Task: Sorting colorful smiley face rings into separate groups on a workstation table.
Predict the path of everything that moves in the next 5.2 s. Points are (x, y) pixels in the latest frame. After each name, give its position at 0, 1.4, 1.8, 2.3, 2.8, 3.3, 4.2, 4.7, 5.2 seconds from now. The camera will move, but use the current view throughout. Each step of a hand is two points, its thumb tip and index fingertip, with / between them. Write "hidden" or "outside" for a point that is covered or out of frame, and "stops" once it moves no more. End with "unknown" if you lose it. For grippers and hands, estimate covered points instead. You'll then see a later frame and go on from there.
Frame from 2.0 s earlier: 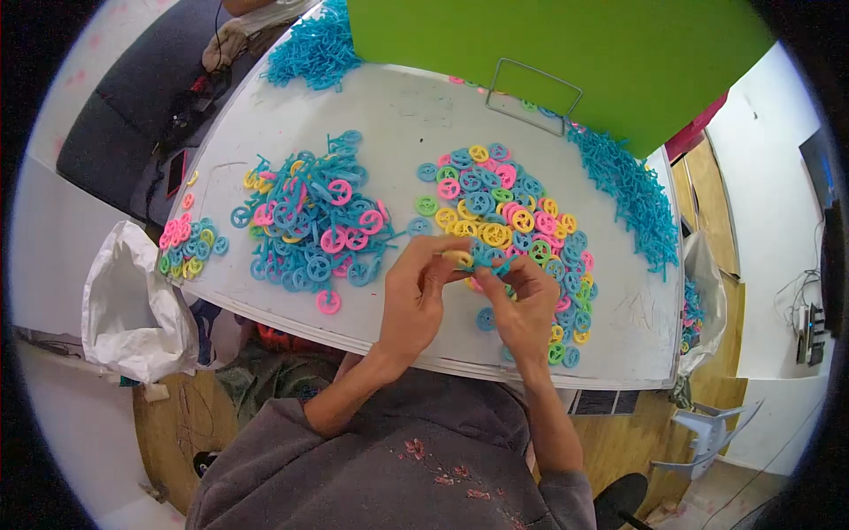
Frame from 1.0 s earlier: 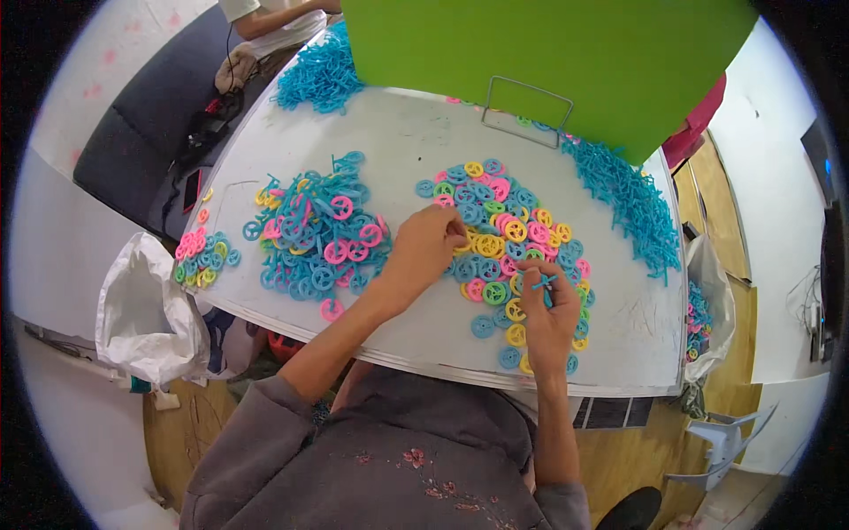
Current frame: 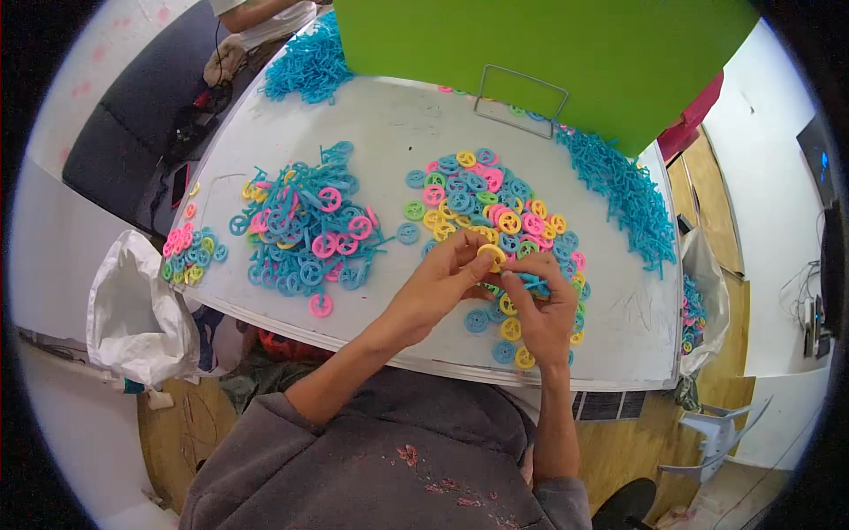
teal plastic toy bike frame: (532, 282) hidden hidden hidden hidden hidden (428, 270) (374, 248) (371, 256)
yellow plastic wheel ring: (490, 258) (489, 262) (488, 260) (491, 258) (488, 256) (489, 251) (403, 245) (353, 267) (348, 275)
left hand: (490, 253)/(493, 255) (480, 258)/(488, 246) (479, 257)/(486, 247) (482, 256)/(485, 246) (478, 251)/(485, 243) (480, 256)/(483, 242) (405, 250)/(412, 233) (356, 269)/(357, 255) (409, 246)/(410, 216)
right hand: (505, 280)/(508, 263) (511, 276)/(515, 261) (507, 271)/(509, 266) (509, 269)/(511, 264) (498, 271)/(508, 262) (505, 263)/(506, 258) (486, 296)/(493, 269) (619, 218)/(622, 208) (633, 208)/(636, 199)

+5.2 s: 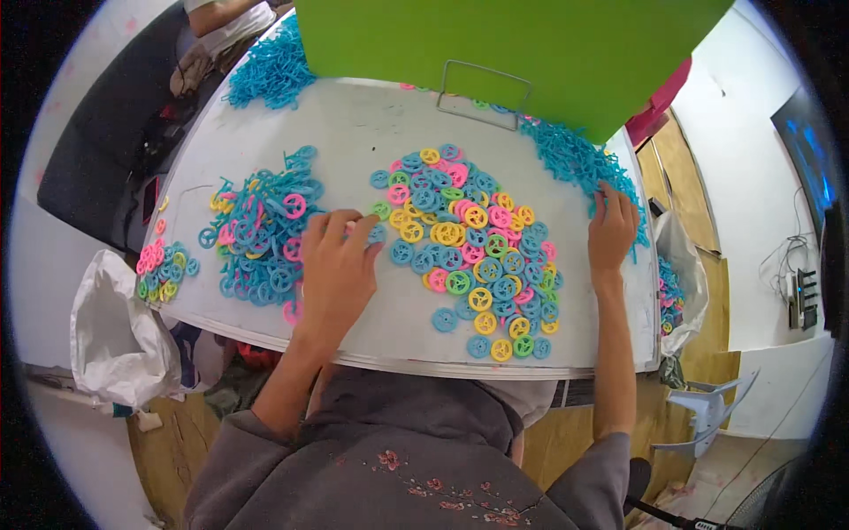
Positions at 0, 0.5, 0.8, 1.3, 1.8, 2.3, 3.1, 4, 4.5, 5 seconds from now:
blue plastic wheel ring: (375, 235) (393, 234) (445, 260) (441, 266) (448, 261) (441, 265) (438, 268) (459, 295) hidden hidden
teal plastic toy bike frame: hidden (551, 225) (492, 272) (476, 270) (477, 265) (472, 269) (468, 271) (485, 280) (532, 276) (509, 281)
left hand: (372, 248)/(371, 218) (385, 218)/(385, 195) (441, 256)/(450, 248) (435, 263)/(439, 257) (434, 265)/(446, 252) (417, 260)/(431, 255) (419, 265)/(430, 258) (444, 289)/(452, 279) (403, 262)/(403, 238) (450, 257)/(458, 240)
right hand: (599, 194)/(601, 185) (559, 225)/(554, 217) (478, 279)/(477, 262) (462, 282)/(464, 264) (469, 273)/(473, 269) (459, 272)/(462, 273) (460, 271)/(466, 270) (468, 288)/(484, 256) (521, 262)/(506, 256) (496, 272)/(499, 264)

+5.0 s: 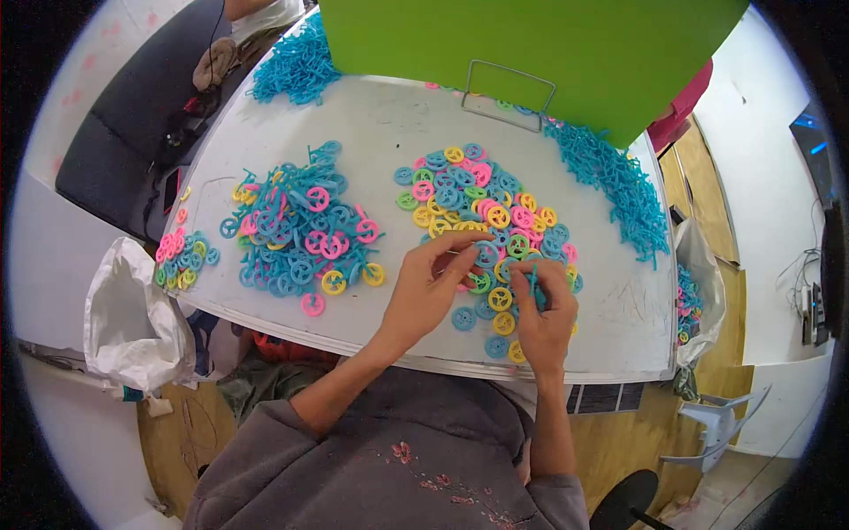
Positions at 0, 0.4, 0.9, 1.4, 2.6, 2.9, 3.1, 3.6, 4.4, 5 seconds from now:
teal plastic toy bike frame: (533, 282) (518, 279) (510, 269) hidden (424, 252) (363, 247) (358, 268) hidden hidden hidden
blue plastic wheel ring: (484, 254) (484, 268) (484, 261) (483, 257) (396, 240) (334, 252) hidden hidden hidden hidden
teal plastic toy bike frame: hidden hidden hidden hidden hidden hidden hidden (648, 218) (513, 283) (507, 297)
left hand: (476, 255)/(485, 239) (484, 268)/(484, 260) (476, 266)/(483, 253) (470, 259)/(476, 239) (396, 251)/(403, 224) (333, 255)/(338, 241) (348, 283)/(353, 268) (405, 287)/(416, 270) (487, 278)/(481, 278) (487, 286)/(481, 282)
right hand: (521, 273)/(525, 265) (502, 285)/(513, 278) (499, 270)/(506, 262) (501, 274)/(502, 268) (501, 279)/(500, 250) (620, 220)/(629, 213) (616, 216)/(623, 214) (650, 201)/(647, 200) (520, 293)/(525, 254) (499, 311)/(506, 289)

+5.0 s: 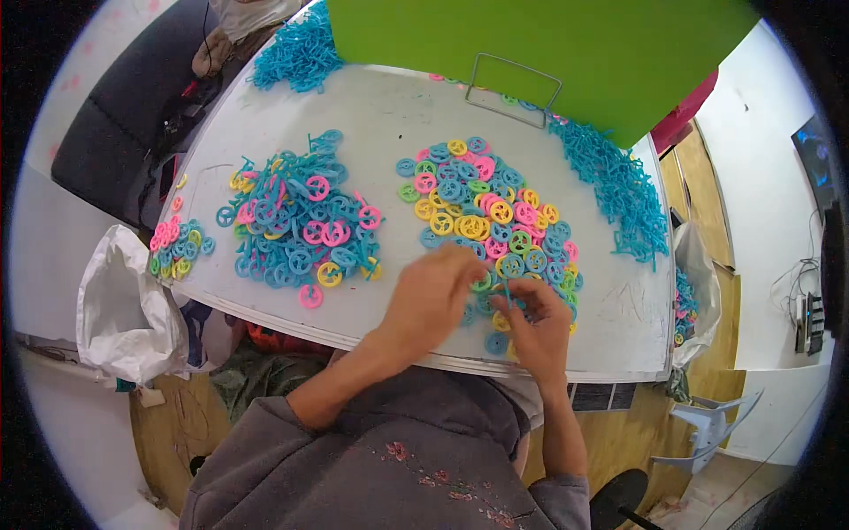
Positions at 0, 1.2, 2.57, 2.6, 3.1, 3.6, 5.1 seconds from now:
teal plastic toy bike frame: (505, 293) (508, 272) (500, 252) (501, 252) (505, 255) (480, 268) (501, 260)
yellow plastic wheel ring: hidden (471, 256) (485, 241) (485, 240) (483, 241) (469, 248) hidden
left hand: (487, 282)/(480, 278) (479, 267)/(473, 259) (474, 243)/(480, 226) (474, 242)/(480, 224) (472, 245)/(476, 230) (465, 239)/(476, 231) (458, 242)/(458, 238)
right hand: (497, 307)/(504, 285) (490, 273)/(502, 269) (505, 258)/(508, 250) (505, 257)/(508, 250) (501, 257)/(506, 253) (490, 278)/(495, 261) (505, 266)/(509, 249)

